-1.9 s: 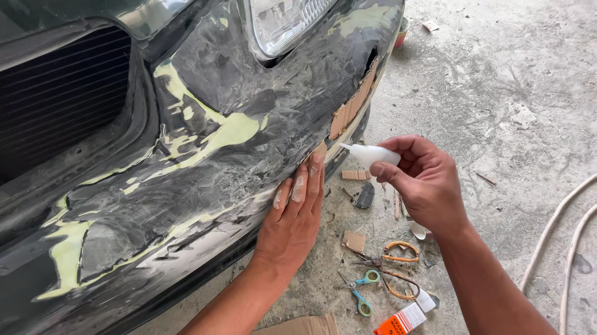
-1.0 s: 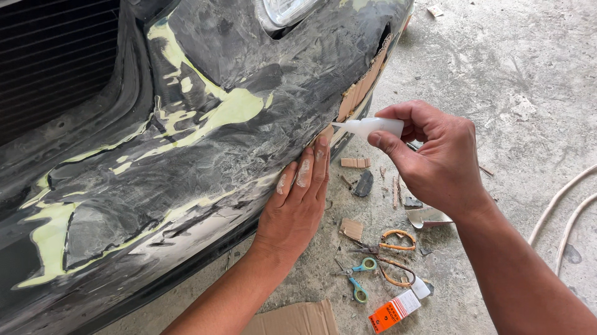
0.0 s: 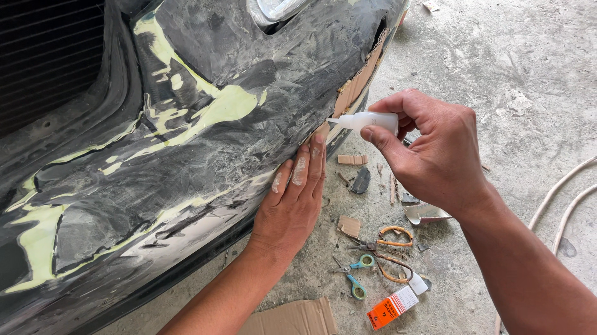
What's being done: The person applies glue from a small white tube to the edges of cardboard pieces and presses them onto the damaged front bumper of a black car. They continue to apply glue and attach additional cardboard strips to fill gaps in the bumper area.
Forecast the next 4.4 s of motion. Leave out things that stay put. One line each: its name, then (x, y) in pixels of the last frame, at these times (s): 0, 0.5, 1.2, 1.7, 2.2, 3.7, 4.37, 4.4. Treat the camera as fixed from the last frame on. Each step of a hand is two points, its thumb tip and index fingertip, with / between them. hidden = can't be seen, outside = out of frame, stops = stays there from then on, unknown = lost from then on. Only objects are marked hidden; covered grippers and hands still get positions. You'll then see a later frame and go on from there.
small white glue bottle: (368, 122) (409, 133) (317, 231) stops
left hand: (325, 176)/(323, 143) (317, 180)/(323, 143) (319, 178)/(328, 144) (325, 183)/(330, 146) (314, 183)/(329, 146) (309, 182)/(322, 150) (324, 173)/(332, 141) (324, 173)/(332, 141)
right hand: (366, 130)/(373, 117) (414, 143)/(420, 135) (319, 237)/(323, 230) (320, 237)/(320, 228) (333, 221)/(336, 200) (283, 226)/(283, 219) (290, 247)/(290, 249) (298, 246)/(293, 246)

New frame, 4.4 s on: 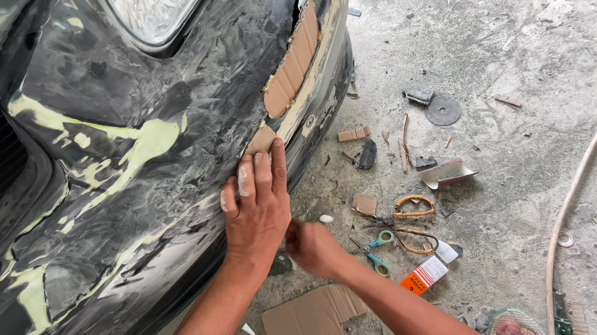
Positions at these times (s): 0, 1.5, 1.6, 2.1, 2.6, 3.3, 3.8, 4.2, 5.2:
tiny pale filler chip: hidden hidden hidden (287, 208) (286, 207) (279, 187) (275, 185) (274, 182) (281, 163)
left hand: (278, 176)/(274, 143) (278, 199)/(278, 207) (283, 200)/(279, 206) (284, 202)/(279, 211) (282, 202)/(279, 207) (273, 200)/(275, 190) (257, 150)/(230, 130) (261, 147)/(243, 129) (249, 139)/(243, 129)
right hand: (297, 241)/(293, 242) (296, 219)/(300, 214) (305, 227)/(290, 227) (291, 208)/(290, 204) (290, 202)/(288, 194) (283, 185)/(284, 188) (278, 189)/(280, 188) (277, 186)/(281, 187) (283, 168)/(286, 166)

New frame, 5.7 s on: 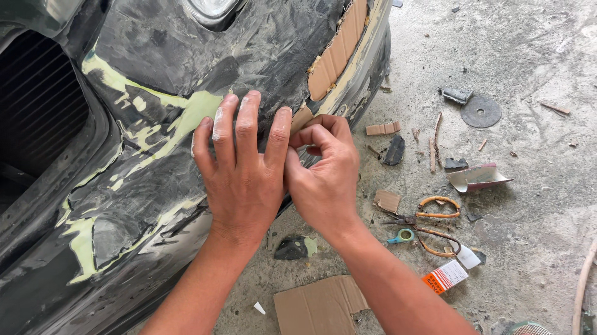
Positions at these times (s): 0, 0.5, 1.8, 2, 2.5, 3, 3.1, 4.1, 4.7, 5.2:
small white glue bottle: hidden hidden hidden hidden hidden hidden hidden (351, 209) (342, 220) (334, 225)
left hand: (275, 124)/(284, 110) (273, 126)/(283, 111) (293, 127)/(284, 107) (274, 127)/(284, 110) (271, 125)/(285, 109) (278, 126)/(285, 109) (278, 126)/(283, 110) (279, 129)/(282, 113) (276, 127)/(279, 114) (270, 128)/(278, 112)
right hand: (289, 146)/(289, 151) (284, 151)/(282, 151) (302, 151)/(295, 144) (299, 163)/(284, 148) (293, 160)/(283, 148) (300, 161)/(283, 146) (300, 162)/(279, 150) (343, 209)/(339, 205) (336, 225)/(335, 208) (280, 159)/(288, 156)

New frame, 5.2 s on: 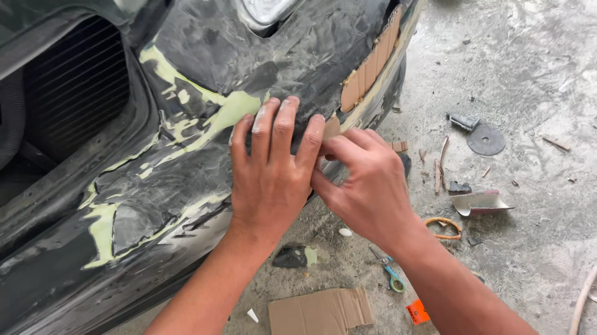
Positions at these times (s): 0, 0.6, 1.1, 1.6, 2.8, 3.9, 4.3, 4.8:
small white glue bottle: (345, 232) (345, 232) (345, 232) (345, 232) (345, 232) (351, 206) (349, 176) (337, 177)
small rounded cardboard patch: (330, 128) (327, 128) (329, 131) (329, 133) (331, 137) (323, 138) (321, 141) (319, 141)
left hand: (310, 131)/(318, 117) (315, 136)/(315, 119) (304, 146)/(319, 117) (297, 149)/(320, 119) (311, 144)/(304, 104) (314, 141)/(294, 107) (299, 140)/(290, 109) (292, 140)/(292, 116)
right hand: (311, 162)/(319, 160) (321, 147)/(320, 153) (319, 153)/(315, 155) (317, 153)/(318, 155) (319, 189)/(318, 160) (342, 214)/(342, 189) (346, 185)/(353, 166) (340, 179)/(344, 163)

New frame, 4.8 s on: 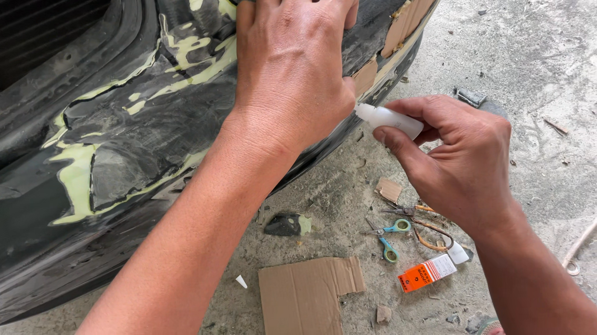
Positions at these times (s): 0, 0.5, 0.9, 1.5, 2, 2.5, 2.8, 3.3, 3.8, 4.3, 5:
small white glue bottle: (390, 120) (390, 116) (389, 116) (387, 113) (386, 112) (385, 112) (385, 112) (386, 110) (344, 134) (380, 141) (345, 202)
left hand: (327, 75)/(338, 38) (331, 70)/(343, 33) (333, 69)/(344, 33) (331, 68)/(345, 33) (332, 69)/(341, 41) (333, 69)/(341, 39) (333, 68)/(343, 37) (338, 72)/(342, 36) (344, 70)/(331, 37) (364, 96)/(341, 12) (351, 77)/(345, 13)
right hand: (378, 128)/(386, 110) (380, 124)/(386, 112) (380, 125)/(388, 108) (379, 120)/(386, 109) (377, 119)/(385, 107) (376, 118)/(383, 109) (377, 118)/(382, 108) (378, 119)/(385, 107) (344, 140)/(348, 135) (379, 144)/(379, 143) (346, 208)/(345, 202)

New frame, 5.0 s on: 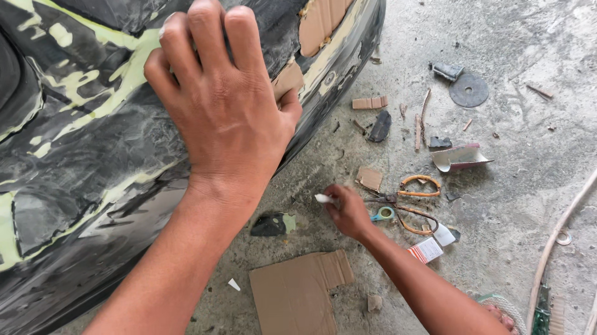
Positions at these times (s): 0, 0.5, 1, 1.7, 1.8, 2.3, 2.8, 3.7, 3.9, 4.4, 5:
small white glue bottle: (326, 199) (320, 211) (312, 213) (312, 213) (312, 213) hidden hidden hidden hidden hidden hidden
small rounded cardboard patch: (287, 81) (282, 89) (266, 93) (266, 93) (266, 93) (298, 75) (308, 60) (312, 61) (311, 61) (304, 64) (305, 62)
left hand: (281, 84)/(236, 25) (292, 102)/(237, 21) (263, 145)/(253, 118) (267, 248)/(268, 239) (274, 237)/(274, 228) (291, 81)/(271, 58) (284, 69)/(292, 69) (296, 71)/(280, 59) (295, 73)/(279, 61) (286, 77)/(279, 64) (294, 68)/(280, 64)
right hand: (327, 204)/(326, 198) (323, 217)/(321, 207) (332, 173)/(337, 179) (280, 241)/(281, 245) (288, 228)/(283, 230) (310, 115)/(306, 97) (310, 105)/(300, 83) (319, 77)/(316, 71) (322, 76)/(323, 72) (316, 75)/(318, 71) (312, 75)/(313, 73)

